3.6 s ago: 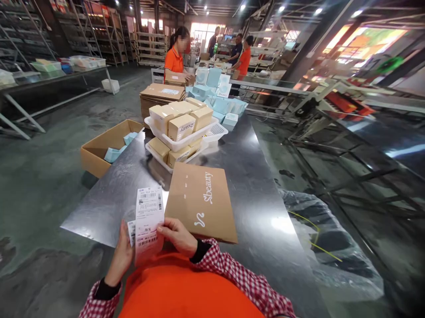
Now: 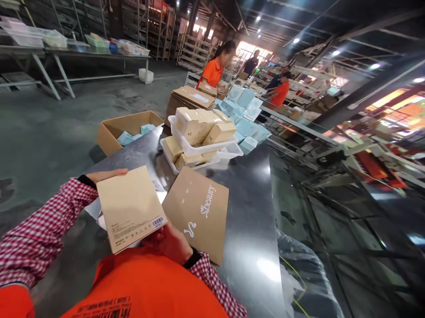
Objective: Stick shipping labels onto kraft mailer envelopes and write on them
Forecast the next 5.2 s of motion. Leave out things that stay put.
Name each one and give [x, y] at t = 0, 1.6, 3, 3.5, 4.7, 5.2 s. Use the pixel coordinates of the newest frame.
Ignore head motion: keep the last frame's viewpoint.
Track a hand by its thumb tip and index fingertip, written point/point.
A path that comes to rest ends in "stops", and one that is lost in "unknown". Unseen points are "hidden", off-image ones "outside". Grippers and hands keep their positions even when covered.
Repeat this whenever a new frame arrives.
strip of shipping labels: [95, 210] [143, 193] [162, 221] [155, 232] [164, 229] [161, 225]
small tan product box: [131, 208] [184, 157] [206, 134] stops
left hand: [129, 166]/[130, 182] [146, 165]/[156, 175] [160, 227]/[161, 219] [157, 229]/[159, 225] [158, 214]/[160, 211] unknown
right hand: [167, 221]/[157, 219] [217, 162]/[213, 145] [173, 216]/[183, 199] [163, 235]/[157, 217] [208, 230]/[197, 229] [170, 260]/[166, 228]

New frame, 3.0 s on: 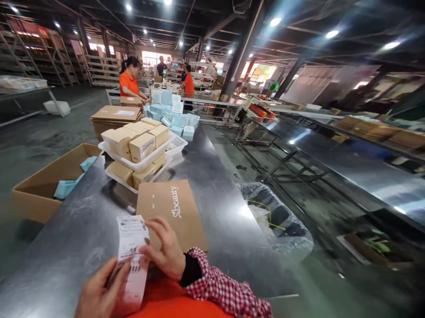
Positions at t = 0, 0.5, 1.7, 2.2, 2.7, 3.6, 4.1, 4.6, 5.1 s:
strip of shipping labels: [132, 261] [129, 278] [140, 266] [133, 265] [152, 282] [162, 267] [150, 275] [157, 305] [154, 291]
kraft mailer envelope: [171, 215] [171, 215] [171, 215] [171, 215] [171, 215] [171, 215] [167, 220] [231, 225] [225, 221]
white shipping label: hidden hidden hidden hidden [168, 213] [169, 202] [168, 201] [227, 209] [225, 213]
left hand: [131, 270]/[132, 258] [127, 276]/[131, 268] [130, 254]/[134, 247] unknown
right hand: [138, 249]/[141, 224] [134, 278]/[122, 263] [171, 238]/[163, 244] [151, 297]/[136, 267] [171, 204]/[169, 209] [162, 200]/[163, 189] [194, 210]/[198, 210] [248, 220]/[242, 223] outside/[154, 316]

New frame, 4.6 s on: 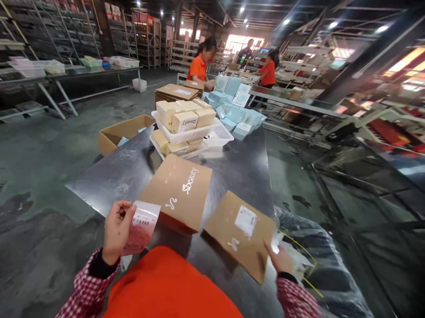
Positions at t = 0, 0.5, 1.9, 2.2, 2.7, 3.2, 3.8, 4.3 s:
strip of shipping labels: [141, 227] [141, 211] [155, 221] [144, 224] [145, 223] [145, 203] [133, 202] [140, 204]
kraft mailer envelope: [178, 192] [178, 192] [178, 192] [178, 192] [176, 190] [243, 232] [235, 227] [235, 227]
white shipping label: hidden hidden [185, 177] [183, 179] [184, 180] [251, 220] [241, 223] [241, 223]
left hand: [135, 206]/[132, 206] [125, 181]/[126, 180] [151, 207]/[154, 208] [152, 210]/[151, 214] [143, 208]/[143, 211] [141, 195]/[148, 191] [117, 178]/[115, 162] [142, 190]/[143, 191]
right hand: [261, 233]/[253, 234] [142, 238]/[136, 228] [186, 176]/[190, 168] [176, 176]/[186, 165] [202, 196]/[206, 200] [276, 238]/[274, 244] [143, 196]/[141, 195] [150, 190]/[151, 190]

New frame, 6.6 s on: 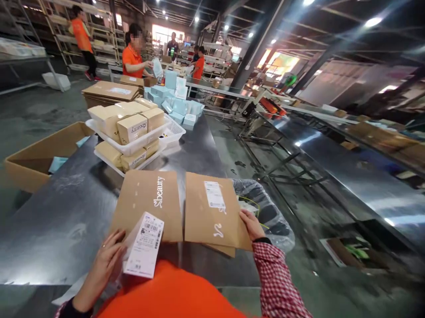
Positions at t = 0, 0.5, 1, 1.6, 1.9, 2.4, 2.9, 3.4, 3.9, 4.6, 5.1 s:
strip of shipping labels: [143, 246] [139, 249] [124, 255] [139, 248] [137, 247] [141, 251] [140, 253] [122, 256] [137, 231] [144, 248] [140, 247]
kraft mailer envelope: [149, 205] [149, 205] [149, 205] [149, 205] [149, 205] [156, 209] [182, 213] [213, 218] stops
white shipping label: [214, 194] [213, 207] [213, 207] [213, 207] [213, 207] [213, 207] hidden hidden hidden hidden hidden
white shipping label: hidden hidden hidden [152, 191] [151, 191] [164, 192] [189, 201] [217, 211] stops
white shipping label: hidden hidden hidden hidden hidden hidden hidden hidden hidden [149, 194] [158, 195]
left hand: [122, 249]/[128, 246] [119, 254]/[124, 251] [123, 237]/[123, 244] [122, 246]/[128, 246] [122, 247]/[127, 248] [123, 251]/[128, 250] [121, 259]/[130, 255] [110, 260]/[112, 236] [121, 244]/[125, 251] [127, 247]/[133, 248] [125, 248]/[131, 246]
right hand: [237, 212]/[236, 213] [145, 238]/[146, 227] [135, 229]/[132, 234] [152, 189]/[154, 176] [147, 191]/[149, 180] [181, 203]/[185, 206] unknown

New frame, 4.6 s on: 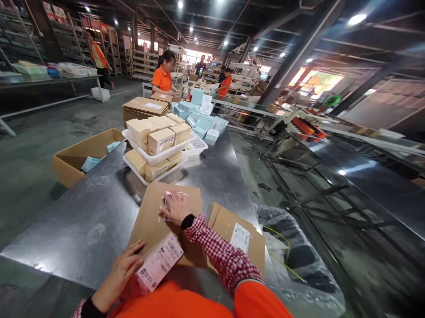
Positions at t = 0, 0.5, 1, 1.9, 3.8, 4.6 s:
strip of shipping labels: [158, 263] [155, 261] [158, 285] [145, 261] [144, 272] [146, 262]
kraft mailer envelope: [167, 224] [173, 226] [242, 260] [242, 264] hidden hidden
kraft mailer envelope: hidden hidden [167, 221] [167, 221] [237, 259] [239, 264]
white shipping label: [170, 207] [179, 209] [246, 245] [245, 249] hidden hidden
left hand: [143, 258]/[147, 260] [141, 259]/[146, 257] [148, 275]/[147, 292] [144, 247]/[143, 242] [138, 256]/[141, 256] [145, 246]/[146, 239]
right hand: [163, 207]/[167, 191] [203, 214]/[204, 217] [252, 248]/[256, 244] [155, 248]/[156, 247] [247, 251]/[251, 251] [152, 248]/[154, 239]

